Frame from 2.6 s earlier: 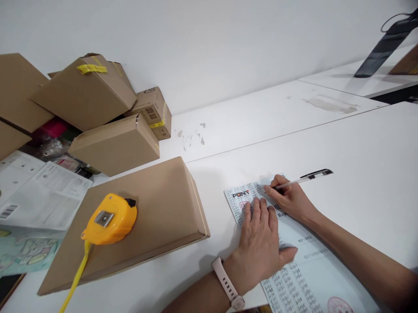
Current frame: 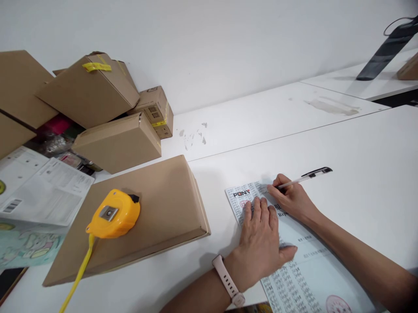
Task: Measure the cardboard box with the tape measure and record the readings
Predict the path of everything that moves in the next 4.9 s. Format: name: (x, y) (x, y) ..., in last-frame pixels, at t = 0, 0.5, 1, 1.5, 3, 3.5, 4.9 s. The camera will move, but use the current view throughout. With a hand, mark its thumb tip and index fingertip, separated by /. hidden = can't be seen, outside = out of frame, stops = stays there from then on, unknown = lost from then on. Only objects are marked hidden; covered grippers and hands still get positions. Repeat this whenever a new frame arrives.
yellow tape measure: (114, 215) (114, 215) (114, 215) (117, 211) (8, 235) (46, 220) (47, 257)
black and white pen: (302, 178) (308, 178) (276, 217) stops
left hand: (300, 247)/(273, 206) (302, 248)/(273, 206) (274, 245)/(267, 214) (129, 219)/(105, 202) (1, 215)/(23, 222) (38, 205)/(58, 200) (39, 240)/(71, 234)
right hand: (267, 186)/(276, 192) (268, 182)/(276, 189) (284, 181)/(270, 169) (283, 174)/(275, 168) (181, 178)/(197, 179) (170, 184)/(181, 185) (203, 167)/(201, 167)

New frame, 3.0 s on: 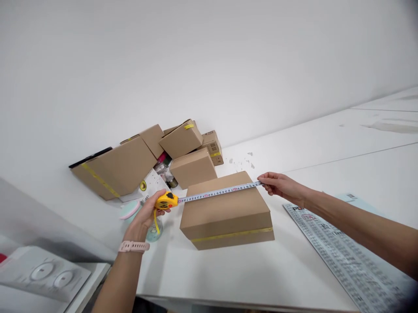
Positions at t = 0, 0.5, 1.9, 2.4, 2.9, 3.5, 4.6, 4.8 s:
yellow tape measure: (167, 201) (169, 203) (184, 214) (184, 223) (285, 291) (276, 275) (219, 293) (211, 295)
flat cardboard box with yellow tape stripe: (227, 210) (227, 210) (227, 210) (227, 210) (227, 210) (227, 210) (227, 210) (244, 213)
left hand: (169, 190)/(170, 197) (169, 192)/(172, 193) (186, 202)/(190, 207) (189, 215)/(193, 209) (261, 286)/(285, 281) (247, 248)/(274, 252) unknown
right hand: (255, 178)/(263, 183) (243, 185)/(247, 191) (265, 177)/(261, 179) (267, 171)/(265, 175) (238, 160)/(236, 165) (249, 177)/(233, 171) (276, 171)/(267, 173) (294, 200)/(276, 190)

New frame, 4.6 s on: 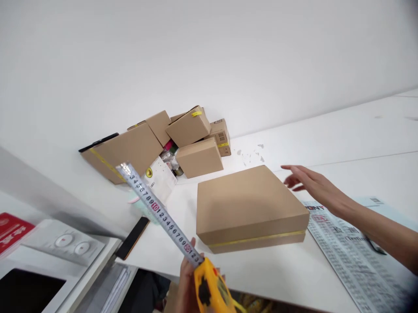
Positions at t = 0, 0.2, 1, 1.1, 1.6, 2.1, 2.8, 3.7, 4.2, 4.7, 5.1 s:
yellow tape measure: (217, 283) (210, 283) (275, 275) (284, 278) (282, 281) (283, 278) hidden outside (278, 262) (225, 197) (224, 179)
black and white pen: (372, 243) (372, 243) (372, 243) (372, 243) (372, 243) (372, 243) (372, 243) (372, 243) (372, 243) (372, 243) (372, 214)
flat cardboard box with yellow tape stripe: (250, 208) (249, 208) (253, 189) (252, 189) (251, 186) (250, 184) (243, 197) (232, 192) stops
right hand: (290, 167)/(279, 168) (307, 201)/(287, 187) (269, 156)/(262, 154) (270, 155)/(257, 148) (266, 158)/(247, 153) (266, 157)/(247, 157) (272, 175)/(252, 168) unknown

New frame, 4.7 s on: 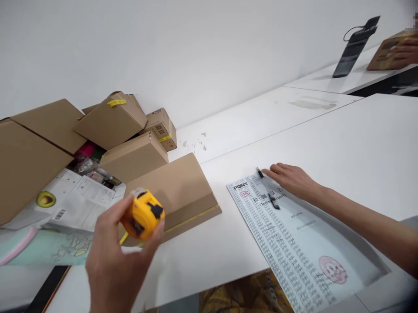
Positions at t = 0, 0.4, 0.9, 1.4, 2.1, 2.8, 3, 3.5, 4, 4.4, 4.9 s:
yellow tape measure: (142, 215) (154, 185) (149, 182) stops
black and white pen: (268, 189) (264, 190) (287, 163) (278, 163) (276, 164) (276, 163) (276, 164) (276, 163) (277, 164) stops
left hand: (153, 218)/(129, 195) (161, 184)/(154, 174) (253, 214)/(257, 198) (284, 222)/(265, 196) (284, 221)/(265, 196) unknown
right hand: (276, 174)/(262, 174) (267, 173)/(262, 181) (258, 175)/(264, 182) (257, 178)/(268, 184) stops

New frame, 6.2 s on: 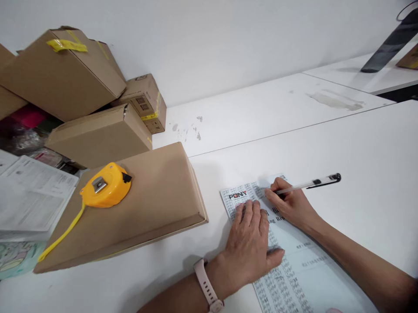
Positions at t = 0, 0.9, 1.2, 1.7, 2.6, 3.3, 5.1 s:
yellow tape measure: (106, 185) (106, 185) (106, 185) (106, 185) (96, 190) outside (72, 217)
black and white pen: (306, 184) (307, 184) (311, 184) (278, 221) stops
right hand: (265, 189)/(275, 198) (265, 189)/(276, 197) (267, 187)/(277, 195) (281, 185)/(264, 174) (294, 174)/(288, 167) unknown

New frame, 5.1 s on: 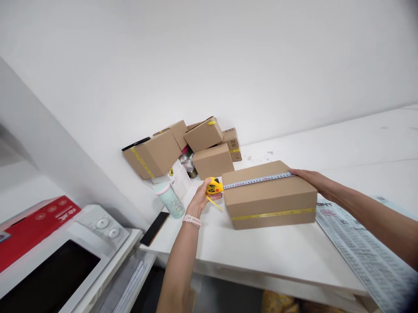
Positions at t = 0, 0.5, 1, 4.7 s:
flat cardboard box with yellow tape stripe: (268, 195) (268, 195) (268, 195) (264, 178)
right hand: (289, 170)/(287, 177) (288, 171)/(289, 178) (289, 168)/(291, 179) (276, 153)/(266, 152)

